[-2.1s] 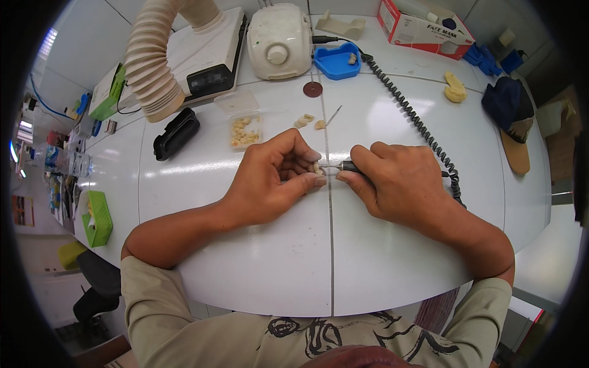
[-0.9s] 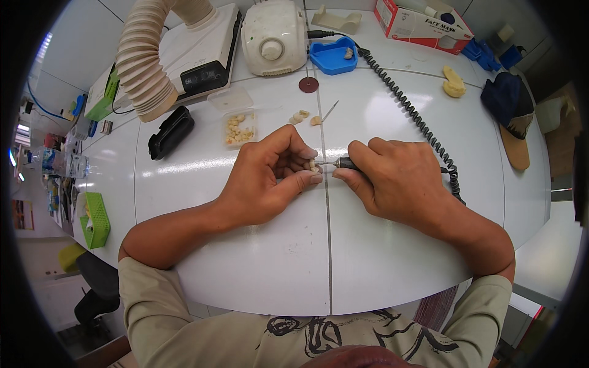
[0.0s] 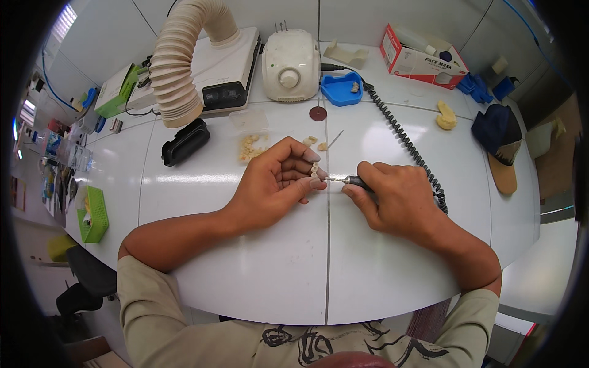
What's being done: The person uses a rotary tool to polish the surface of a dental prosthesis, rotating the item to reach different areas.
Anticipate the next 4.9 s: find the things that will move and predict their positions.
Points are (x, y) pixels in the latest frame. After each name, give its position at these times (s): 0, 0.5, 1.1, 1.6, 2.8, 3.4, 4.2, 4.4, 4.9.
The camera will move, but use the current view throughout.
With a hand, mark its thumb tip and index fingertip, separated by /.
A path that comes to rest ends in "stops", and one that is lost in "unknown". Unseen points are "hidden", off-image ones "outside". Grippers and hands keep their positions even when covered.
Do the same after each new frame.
black rotary handpiece with coiled cord: (359, 182) (359, 182) (358, 183) (357, 182) (360, 173) (360, 174) (380, 160) (386, 151) (366, 169)

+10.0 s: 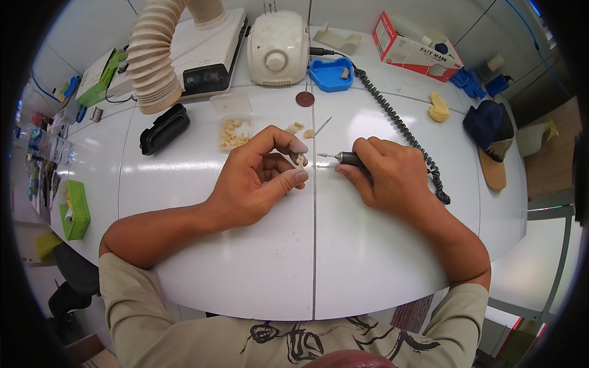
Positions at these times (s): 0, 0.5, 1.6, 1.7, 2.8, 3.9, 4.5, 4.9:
small white dental prosthesis: (300, 161) (300, 161) (308, 172) (309, 172) (303, 167) (312, 173) stops
black rotary handpiece with coiled cord: (351, 158) (351, 158) (347, 169) stops
left hand: (301, 176)/(298, 152) (301, 175)/(299, 152) (308, 188)/(306, 165) (309, 187)/(307, 165) (305, 182)/(299, 157) (314, 187)/(304, 168) (313, 193)/(305, 172) (313, 192)/(305, 171)
right hand: (341, 169)/(365, 162) (340, 170)/(365, 162) (334, 183)/(361, 173) stops

